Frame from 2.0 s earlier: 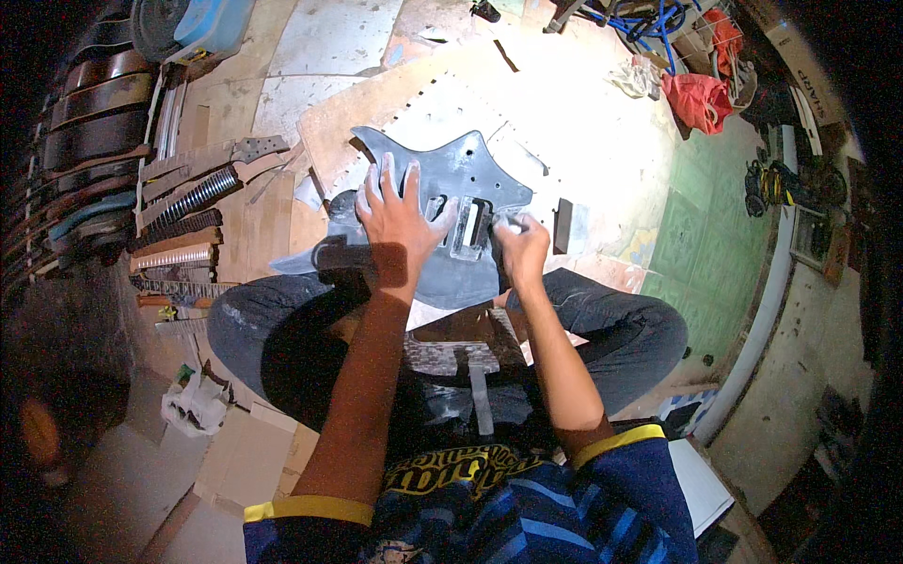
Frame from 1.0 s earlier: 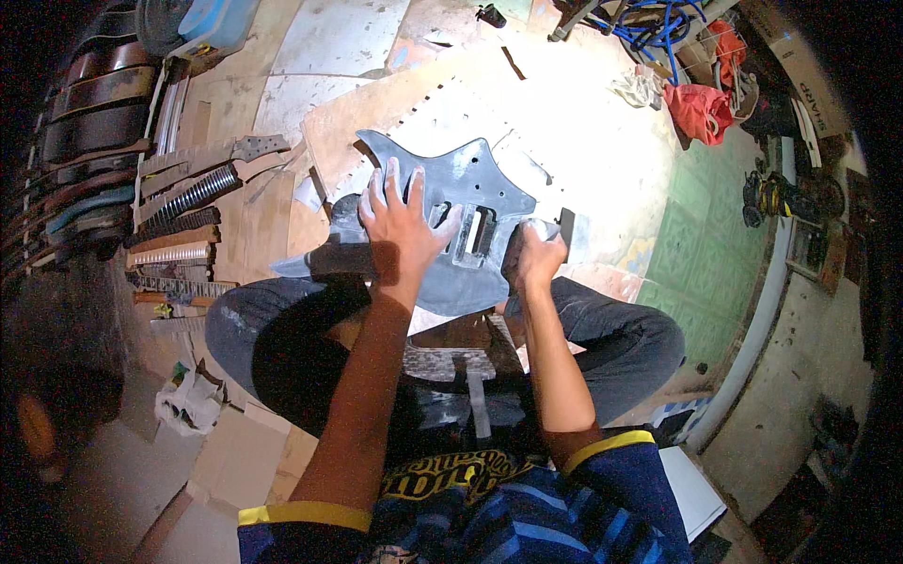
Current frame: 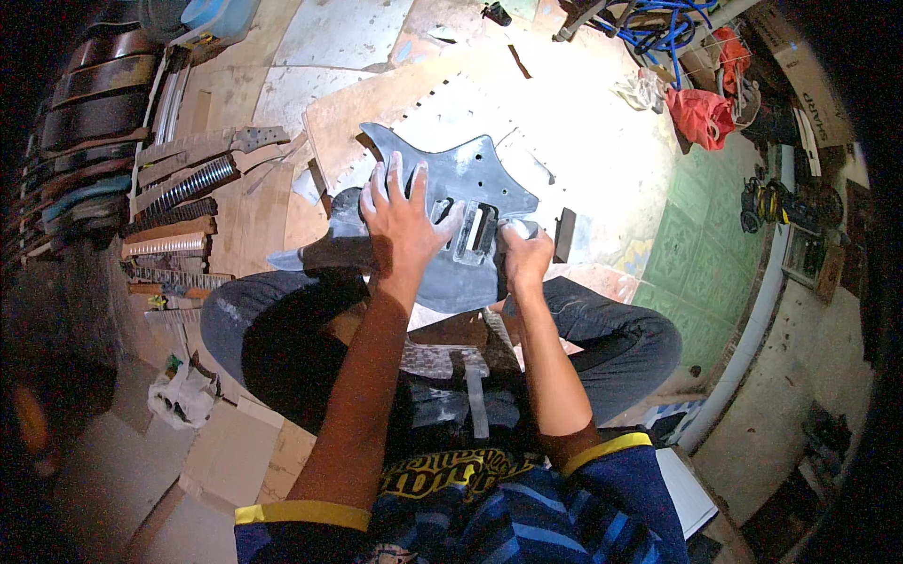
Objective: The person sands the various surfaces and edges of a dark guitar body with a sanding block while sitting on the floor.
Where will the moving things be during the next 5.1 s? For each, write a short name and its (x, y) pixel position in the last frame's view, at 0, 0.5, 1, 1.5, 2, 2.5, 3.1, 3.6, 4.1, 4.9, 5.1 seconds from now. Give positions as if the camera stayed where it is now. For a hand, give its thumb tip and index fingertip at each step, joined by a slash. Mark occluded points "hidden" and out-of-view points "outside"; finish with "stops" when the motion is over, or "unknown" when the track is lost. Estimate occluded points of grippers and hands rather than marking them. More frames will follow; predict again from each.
folded grey sandpaper: (521, 228) (546, 227) (541, 227) (523, 223) (527, 223) (546, 228) (548, 224) (541, 226) (532, 231) (517, 231) (511, 242)
right hand: (513, 223)/(518, 223) (523, 222)/(527, 221) (515, 220)/(520, 217) (513, 220)/(520, 217) (520, 221)/(531, 220) (534, 224)/(537, 224) (532, 219)/(539, 224) (530, 220)/(537, 224) (522, 229)/(530, 227) (514, 233)/(519, 231) (508, 240)/(515, 236)

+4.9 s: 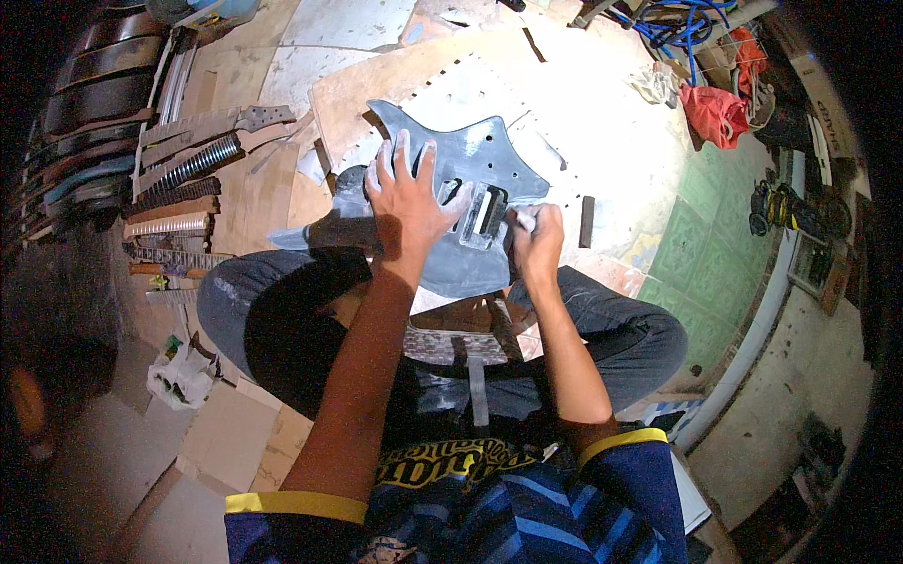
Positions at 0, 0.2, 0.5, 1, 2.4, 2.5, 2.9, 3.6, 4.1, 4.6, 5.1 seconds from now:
folded grey sandpaper: (525, 217) (518, 228) (517, 226) (529, 220) (534, 214) (526, 216) (506, 213) (493, 228) (544, 213) (524, 211) (509, 216)
left hand: (465, 189)/(430, 146) (465, 187)/(429, 145) (465, 189)/(430, 145) (467, 186)/(430, 143) (452, 188)/(416, 142) (453, 189)/(417, 141) (447, 184)/(414, 139) (447, 185)/(415, 141) (452, 188)/(421, 142) stops
right hand: (521, 219)/(527, 217) (515, 225)/(522, 222) (515, 227)/(521, 222) (520, 221)/(527, 212) (517, 217)/(526, 214) (516, 213)/(524, 206) (500, 217)/(504, 213) (497, 229)/(500, 229) (532, 210)/(538, 205) (507, 216)/(525, 213) (500, 230)/(515, 225)

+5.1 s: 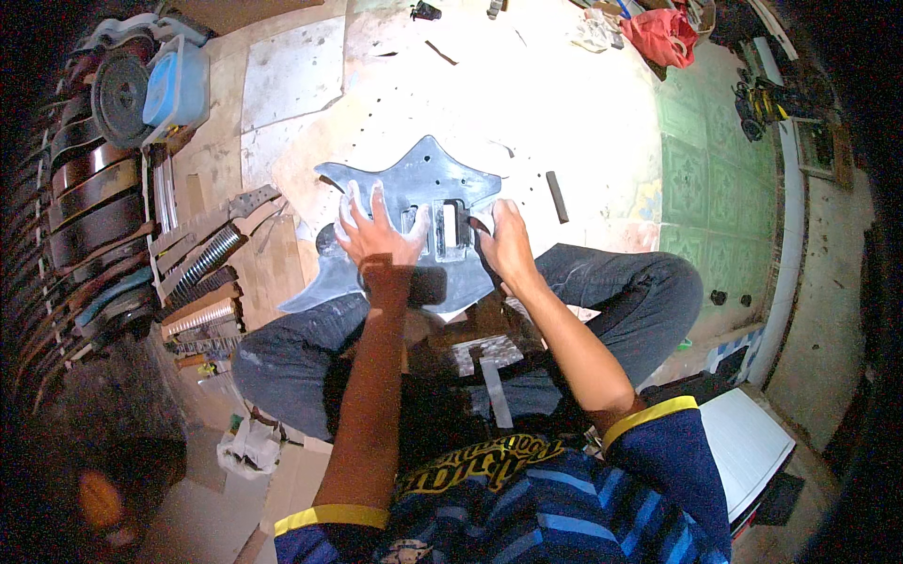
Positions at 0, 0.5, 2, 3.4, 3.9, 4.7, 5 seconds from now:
dark grey guitar body: (415, 226) (415, 225) (413, 229) (414, 218) (418, 208) (473, 186) (473, 223)
folded grey sandpaper: (483, 219) (480, 223) (489, 226) (467, 274) (468, 284) (643, 208) (634, 193)
left hand: (422, 212)/(375, 184) (421, 213)/(375, 185) (425, 211)/(379, 185) (423, 204)/(405, 128) (389, 181)/(374, 95) (347, 262)/(251, 220) (440, 310)/(363, 238)
right hand: (480, 235)/(490, 225) (477, 237)/(485, 225) (480, 229)/(488, 226) (448, 281)/(451, 272) (455, 292)/(455, 273) (614, 200)/(624, 173) (618, 196)/(629, 148)

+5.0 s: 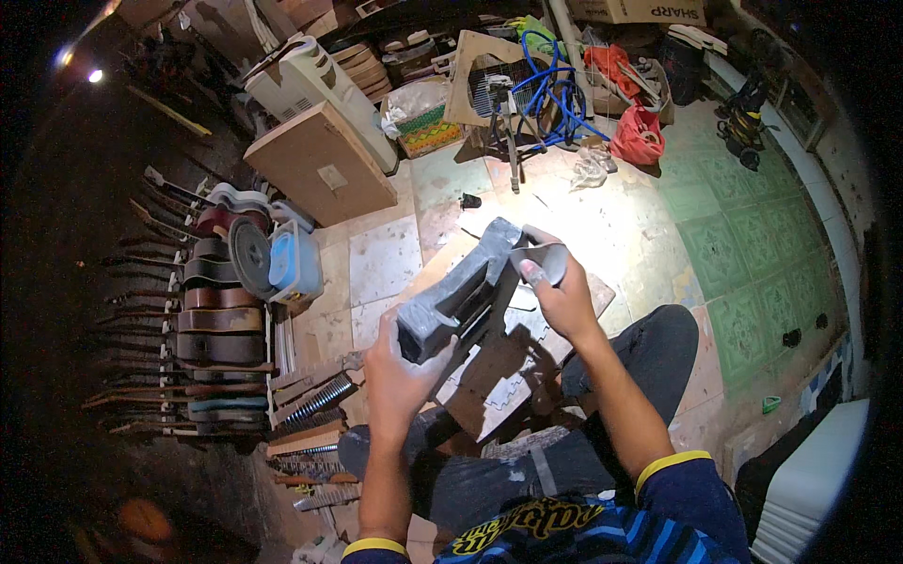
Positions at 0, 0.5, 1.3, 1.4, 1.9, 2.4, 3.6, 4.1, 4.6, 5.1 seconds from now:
dark grey guitar body: (454, 299) (477, 311) (508, 320) (507, 324) (495, 330) (495, 331) (465, 324) (468, 328) (476, 337) (490, 345)
folded grey sandpaper: (542, 262) (520, 293) (544, 290) (534, 314) (518, 330) (520, 331) (522, 301) (496, 324) (496, 339) (516, 360)
left hand: (449, 344)/(410, 309) (486, 369)/(442, 323) (522, 397)/(482, 340) (520, 397)/(479, 340) (505, 393)/(456, 337) (502, 396)/(451, 338) (472, 390)/(421, 338) (489, 390)/(441, 346) (484, 401)/(439, 355) (491, 411)/(452, 363)
right hand: (529, 267)/(529, 242) (499, 298)/(507, 295) (521, 315)/(522, 316) (515, 327)/(515, 329) (498, 347)/(497, 348) (493, 340)/(495, 337) (499, 312)/(502, 309) (484, 332)/(483, 326) (478, 365)/(475, 354) (509, 386)/(522, 373)

